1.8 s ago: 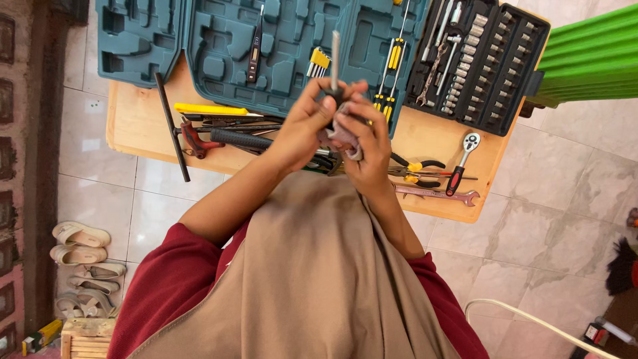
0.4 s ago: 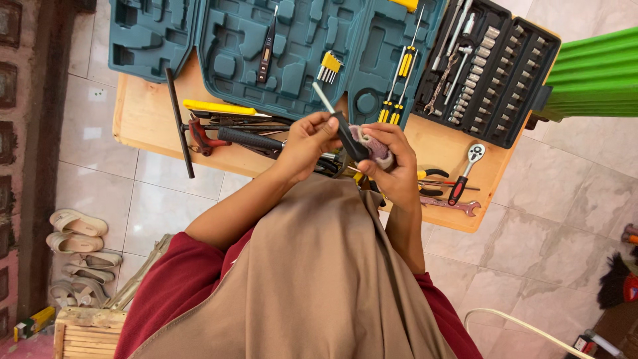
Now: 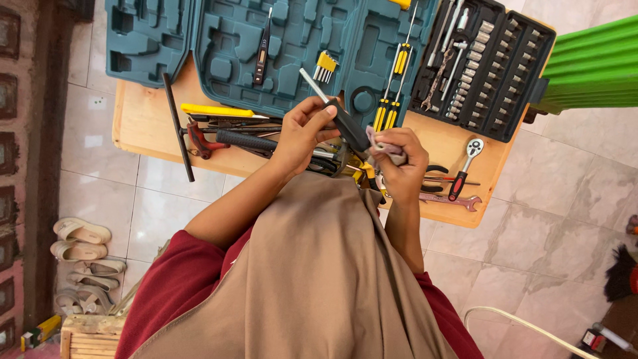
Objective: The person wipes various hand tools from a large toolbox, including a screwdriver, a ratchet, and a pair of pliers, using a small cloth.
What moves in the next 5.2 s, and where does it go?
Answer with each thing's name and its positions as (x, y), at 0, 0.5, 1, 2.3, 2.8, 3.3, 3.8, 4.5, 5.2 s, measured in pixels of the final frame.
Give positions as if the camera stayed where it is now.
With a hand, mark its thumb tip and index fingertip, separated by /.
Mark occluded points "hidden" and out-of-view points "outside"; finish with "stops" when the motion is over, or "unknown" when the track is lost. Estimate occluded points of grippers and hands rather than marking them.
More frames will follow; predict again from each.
black-handled screwdriver: (337, 114) (333, 111) (299, 41) (326, 3) (327, 1) (320, 33) (326, 24) (326, 18) (356, 48)
small mauve cloth: (385, 147) (386, 145) (403, 144) (417, 115) (418, 116) (417, 118) (418, 119) (421, 122) (449, 169)
left hand: (329, 109)/(335, 103) (328, 110)/(325, 101) (315, 38)/(301, 13) (316, 36)/(309, 9) (317, 45)/outside (313, 76)/(314, 38) (306, 80)/(323, 29) (300, 71)/(312, 17) (313, 113)/(331, 80)
right hand: (371, 148)/(381, 138) (369, 145)/(378, 132) (387, 142)/(398, 131) (405, 110)/(415, 101) (406, 112)/(416, 102) (405, 114)/(415, 105) (405, 115)/(416, 104) (409, 118)/(419, 108) (449, 172)/(442, 159)

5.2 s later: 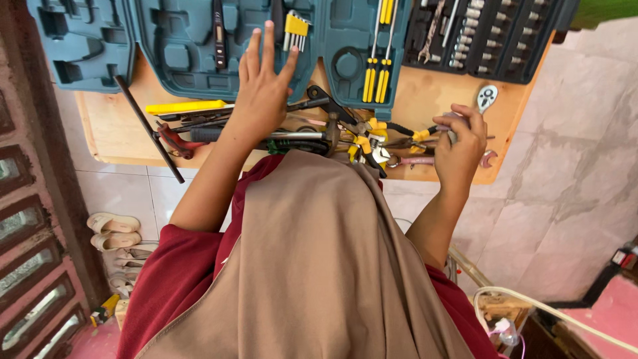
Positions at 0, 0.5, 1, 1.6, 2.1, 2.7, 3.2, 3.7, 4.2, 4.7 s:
small mauve cloth: (449, 130) (447, 151) (440, 163) (443, 171) (461, 162) (477, 141) (435, 159) (408, 162) (402, 143) (417, 143)
ratchet with red and black handle: (481, 108) (481, 108) (481, 108) (481, 108) (481, 108) (479, 119) (420, 124) (385, 135) (394, 140) (367, 103)
left hand: (282, 90)/(293, 49) (334, 129)/(355, 101) (372, 138)/(392, 117) (373, 136)/(395, 116) (371, 135)/(385, 115) (368, 134)/(387, 114) (406, 112)/(413, 83) (375, 98)/(381, 88) (392, 132)/(402, 116) (343, 85)/(347, 64)
right hand: (449, 133)/(438, 120) (440, 152)/(443, 142) (433, 163)/(439, 152) (432, 165)/(441, 162) (452, 153)/(468, 150) (465, 133)/(476, 135) (415, 150)/(427, 139) (384, 160)/(398, 145) (384, 142)/(404, 119) (404, 138)/(417, 124)

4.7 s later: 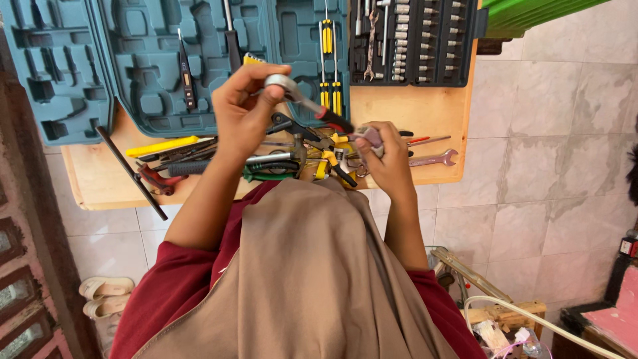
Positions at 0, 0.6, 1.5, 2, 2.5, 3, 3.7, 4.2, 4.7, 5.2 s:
small mauve cloth: (371, 141) (338, 138) (349, 134) (355, 147) (393, 130) (369, 150) (356, 132) (362, 141) (376, 140) (342, 137)
ratchet with red and black handle: (313, 107) (315, 119) (334, 129) (333, 127) (346, 136) (334, 127) (344, 121) (334, 120) (335, 128) (328, 127)
left hand: (284, 90)/(286, 74) (300, 101)/(303, 89) (332, 121)/(335, 107) (315, 105)/(319, 94) (323, 104)/(330, 94) (310, 92)/(315, 82) (334, 112)/(337, 97) (307, 93)/(311, 81) (304, 99)/(308, 89) (324, 122)/(329, 110)
right hand: (357, 137)/(368, 125) (324, 137)/(332, 121) (336, 133)/(342, 117) (336, 149)/(349, 127) (400, 123)/(394, 120) (351, 154)/(354, 133) (356, 134)/(360, 111) (351, 140)/(357, 123) (380, 129)/(367, 129) (345, 130)/(335, 127)

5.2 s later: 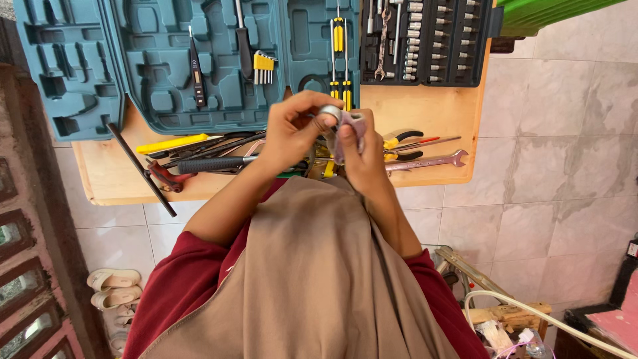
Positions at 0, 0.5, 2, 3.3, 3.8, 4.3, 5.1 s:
small mauve cloth: (350, 134) (345, 142) (383, 139) (413, 117) (409, 57) (425, 46) (385, 54)
ratchet with red and black handle: (336, 124) (327, 119) (331, 119) (310, 137) (292, 145) (280, 146) (273, 142)
chrome sliding T-bar: (398, 32) (398, 32) (398, 32) (398, 32) (398, 32) (408, 14) (376, 21)
left hand: (333, 119)/(337, 106) (311, 93)/(316, 82) (291, 84)/(299, 73) (304, 85)/(322, 79) (316, 119)/(320, 101) (301, 120)/(303, 106) (288, 111)/(290, 97)
right hand: (353, 127)/(343, 124) (334, 140)/(344, 129) (377, 136)/(371, 130) (414, 111)/(417, 99) (397, 61)/(399, 57) (415, 42)/(420, 44) (380, 53)/(389, 52)

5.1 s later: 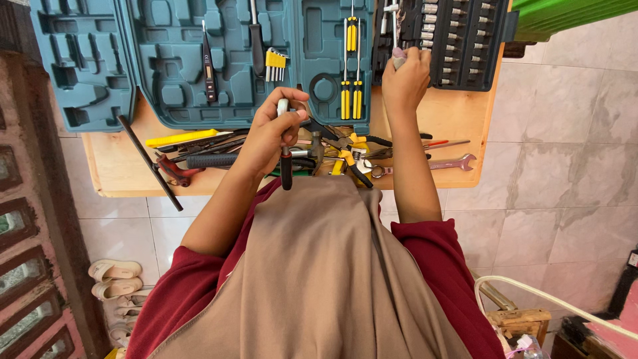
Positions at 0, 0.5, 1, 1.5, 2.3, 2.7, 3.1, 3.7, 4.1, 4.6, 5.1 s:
small mauve cloth: (399, 58) (411, 56) (390, 68) (401, 44) (399, 35) (397, 43) (397, 44) (426, 46) (407, 55) (406, 53) (395, 46)
chrome sliding T-bar: (395, 27) (407, 27) (385, 40) (384, 50) stops
left hand: (302, 114)/(304, 100) (300, 115)/(302, 100) (301, 116)/(304, 102) (304, 119)/(307, 102) (307, 116)/(310, 100) (307, 116)/(309, 100) (307, 115)/(309, 100) (306, 116)/(308, 101) (314, 115)/(317, 102) stops
right hand: (393, 57)/(402, 57) (405, 50)/(410, 55) (384, 68)/(389, 60) (395, 45)/(399, 21) (394, 32)/(399, 28) (393, 39)/(397, 33) (394, 44)/(392, 31) (416, 45)/(417, 34) (399, 57)/(408, 51) (401, 57)/(409, 54) (383, 54)/(388, 47)

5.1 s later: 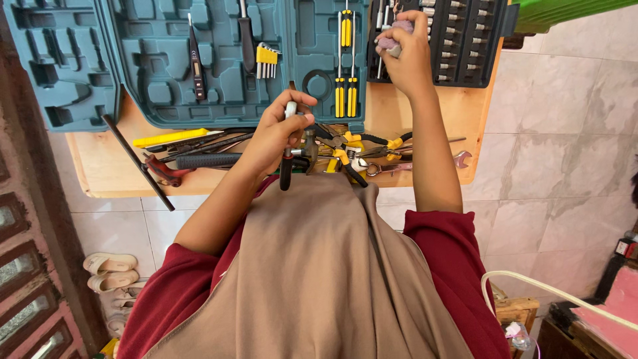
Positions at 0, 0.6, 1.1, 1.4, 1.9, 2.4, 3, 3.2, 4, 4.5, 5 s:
small mauve cloth: (394, 39) (397, 39) (401, 42) (394, 43) (389, 61) (392, 55) (395, 41) (392, 38) (399, 74) (334, 135) (386, 115)
ratchet with red and black handle: (288, 146) (283, 146) (284, 146) (285, 147) (287, 149) (288, 148) (287, 149) (286, 149) (309, 132) (310, 89) (372, 76)
left hand: (309, 119)/(311, 104) (304, 121)/(307, 104) (304, 120)/(306, 103) (305, 122)/(308, 105) (307, 123)/(310, 107) (309, 123)/(312, 106) (310, 123)/(313, 107) (306, 124)/(310, 107) (305, 96)/(311, 79) (291, 53)/(292, 19) (367, 35)/(368, 22)
right hand: (382, 48)/(386, 41) (381, 46)/(384, 36) (386, 55)/(390, 42) (383, 54)/(386, 45) (375, 65)/(386, 66) (378, 58)/(390, 57) (380, 51)/(385, 39) (381, 47)/(386, 40) (395, 72)/(410, 47) (322, 137)/(338, 116) (370, 115)/(392, 89)

